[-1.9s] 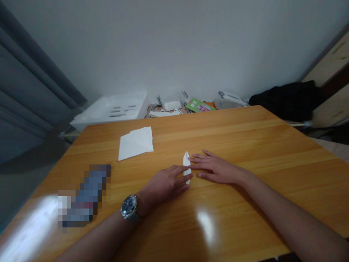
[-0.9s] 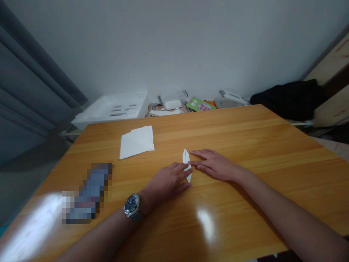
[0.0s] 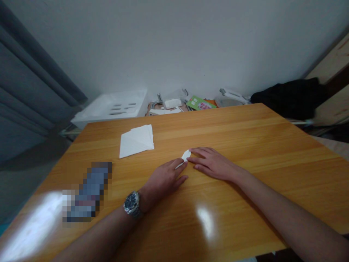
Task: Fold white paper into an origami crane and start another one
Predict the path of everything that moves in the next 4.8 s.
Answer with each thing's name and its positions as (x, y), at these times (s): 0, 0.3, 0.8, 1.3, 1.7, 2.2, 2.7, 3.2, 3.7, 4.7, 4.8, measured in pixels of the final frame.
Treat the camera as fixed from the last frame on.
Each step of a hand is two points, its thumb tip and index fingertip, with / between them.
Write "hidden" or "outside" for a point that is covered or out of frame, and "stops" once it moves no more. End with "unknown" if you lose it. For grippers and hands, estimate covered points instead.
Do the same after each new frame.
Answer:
partly folded white paper crane: (184, 159) (184, 158) (184, 158) (184, 158) (186, 158) (188, 162) (187, 164) (186, 165) stops
left hand: (186, 177)/(188, 164) (185, 175)/(187, 163) (183, 177)/(185, 165) (181, 173)/(184, 167) (181, 172)/(185, 162) (184, 175)/(190, 167) (184, 171)/(188, 165) (184, 169)/(186, 166) stops
right hand: (195, 167)/(188, 160) (195, 168)/(188, 160) (197, 164)/(189, 158) (197, 163)/(189, 158) (196, 166)/(190, 161) (193, 167)/(189, 164) (192, 167)/(190, 168) stops

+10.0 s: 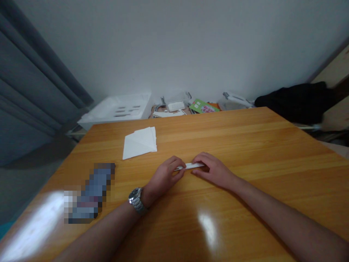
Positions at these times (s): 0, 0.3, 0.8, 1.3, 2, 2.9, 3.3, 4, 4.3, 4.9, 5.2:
left hand: (184, 170)/(186, 169) (184, 169)/(186, 169) (184, 168)/(185, 168) (185, 169)/(185, 169) (186, 171)/(186, 171) (191, 183)/(194, 170) (190, 185)/(195, 173) (191, 193)/(200, 178) (191, 197)/(198, 180) (191, 199)/(199, 183) (191, 200)/(201, 183)
right hand: (194, 171)/(194, 166) (195, 168)/(194, 167) (194, 167)/(194, 167) (193, 168)/(192, 169) (193, 169)/(192, 170) (196, 173)/(188, 161) (197, 171)/(189, 160) (197, 174)/(188, 162) (198, 173)/(188, 162) (196, 167)/(188, 158) (195, 162)/(189, 152)

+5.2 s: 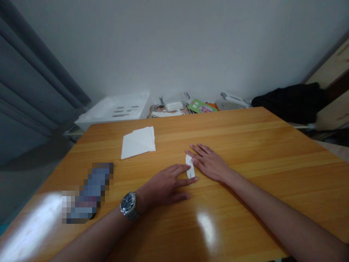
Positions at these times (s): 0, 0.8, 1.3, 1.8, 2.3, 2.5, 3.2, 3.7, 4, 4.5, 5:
partly folded white paper crane: (190, 167) (191, 168) (191, 168) (191, 168) (190, 168) (190, 166) (187, 164) (186, 165) (186, 166) (186, 164) (187, 157)
left hand: (190, 198)/(199, 181) (187, 207)/(198, 186) (188, 201)/(198, 182) (189, 199)/(197, 182) (191, 191)/(195, 174) (189, 186)/(192, 172) (182, 171)/(183, 168) (183, 174)/(183, 169) (182, 172)/(183, 169) (180, 167)/(182, 163) (186, 177)/(190, 164)

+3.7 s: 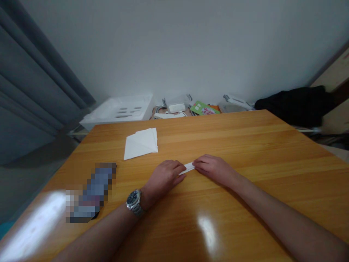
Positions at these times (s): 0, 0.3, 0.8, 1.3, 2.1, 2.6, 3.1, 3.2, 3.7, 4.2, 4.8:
partly folded white paper crane: (189, 167) (188, 168) (189, 166) (189, 160) (190, 166) (189, 167) (190, 168) stops
left hand: (185, 176)/(185, 171) (184, 174)/(185, 171) (182, 169)/(185, 166) (188, 179)/(192, 166) (188, 179)/(193, 166) (185, 177)/(191, 167) (187, 178)/(193, 169) (187, 179)/(193, 169) (187, 180)/(193, 168) (185, 176)/(190, 167) (185, 176)/(190, 167)
right hand: (197, 168)/(194, 167) (197, 169)/(196, 169) (196, 167)/(195, 168) (199, 163)/(195, 162) (197, 170)/(193, 169) (197, 175)/(191, 173) (197, 173)/(189, 166) (197, 174)/(189, 166) (198, 175)/(190, 168) (198, 172)/(190, 169) (195, 173)/(191, 172)

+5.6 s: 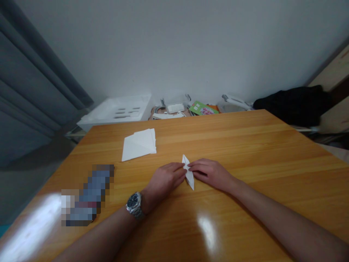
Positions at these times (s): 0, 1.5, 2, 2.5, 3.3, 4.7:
left hand: (186, 176)/(187, 172) (185, 171)/(186, 170) (185, 172)/(186, 169) (184, 170)/(183, 167) (186, 172)/(188, 167) (184, 175)/(188, 171)
right hand: (193, 174)/(188, 172) (191, 172)/(191, 172) (190, 170)/(190, 171) (190, 169)/(192, 166) (192, 171)/(187, 167) (195, 168)/(193, 170)

